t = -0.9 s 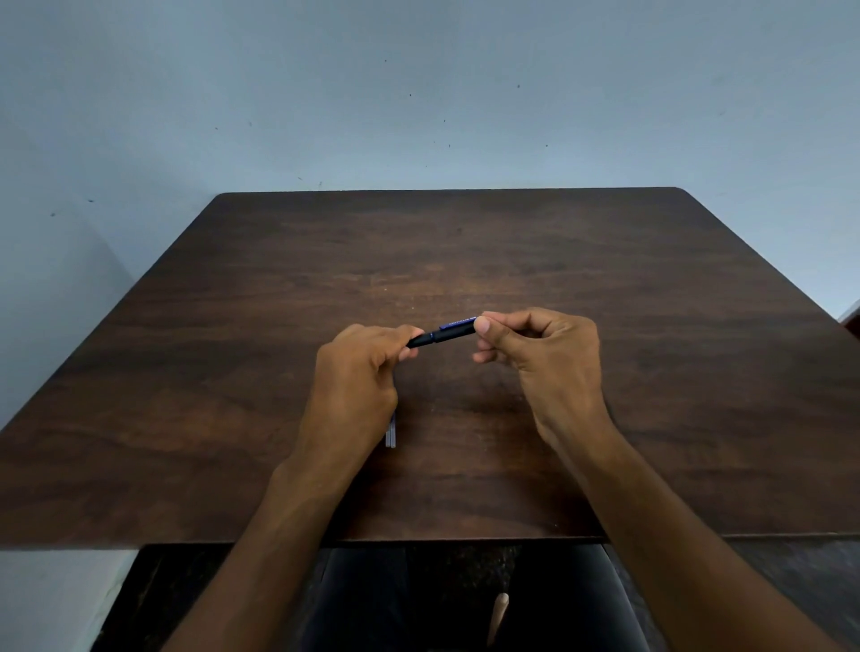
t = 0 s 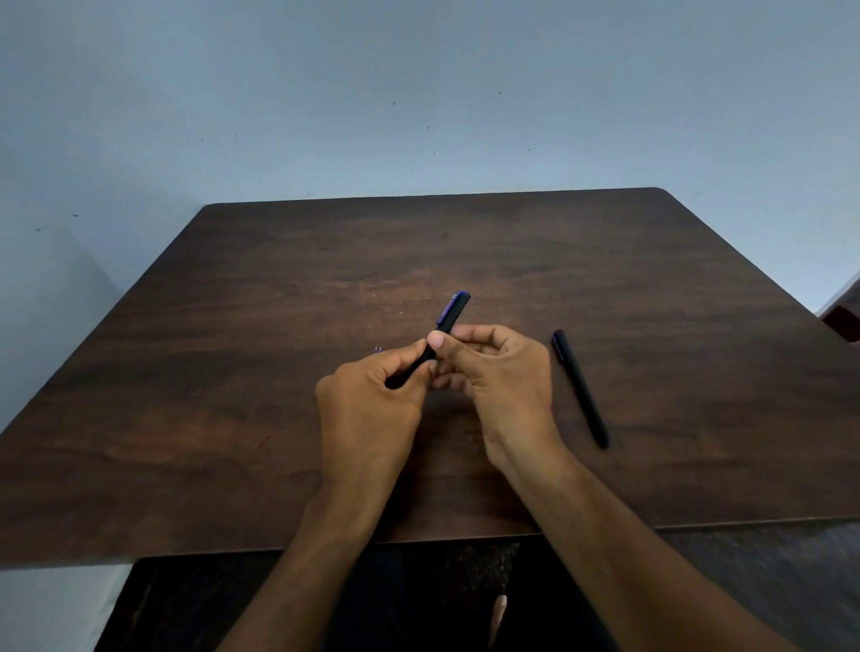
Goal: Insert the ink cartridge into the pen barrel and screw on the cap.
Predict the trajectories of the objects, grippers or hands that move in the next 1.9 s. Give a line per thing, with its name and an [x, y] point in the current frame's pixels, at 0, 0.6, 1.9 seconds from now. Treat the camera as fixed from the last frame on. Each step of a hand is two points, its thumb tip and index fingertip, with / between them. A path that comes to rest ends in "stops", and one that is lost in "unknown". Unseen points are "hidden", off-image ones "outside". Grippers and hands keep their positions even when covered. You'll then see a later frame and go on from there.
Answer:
black pen with blue clip: [429, 348] [546, 354] [562, 384]
left hand: [432, 361]/[422, 332] [491, 369]/[492, 348] [479, 360]/[484, 346]
right hand: [432, 337]/[451, 331] [538, 340]/[542, 345] [550, 362]/[572, 359]

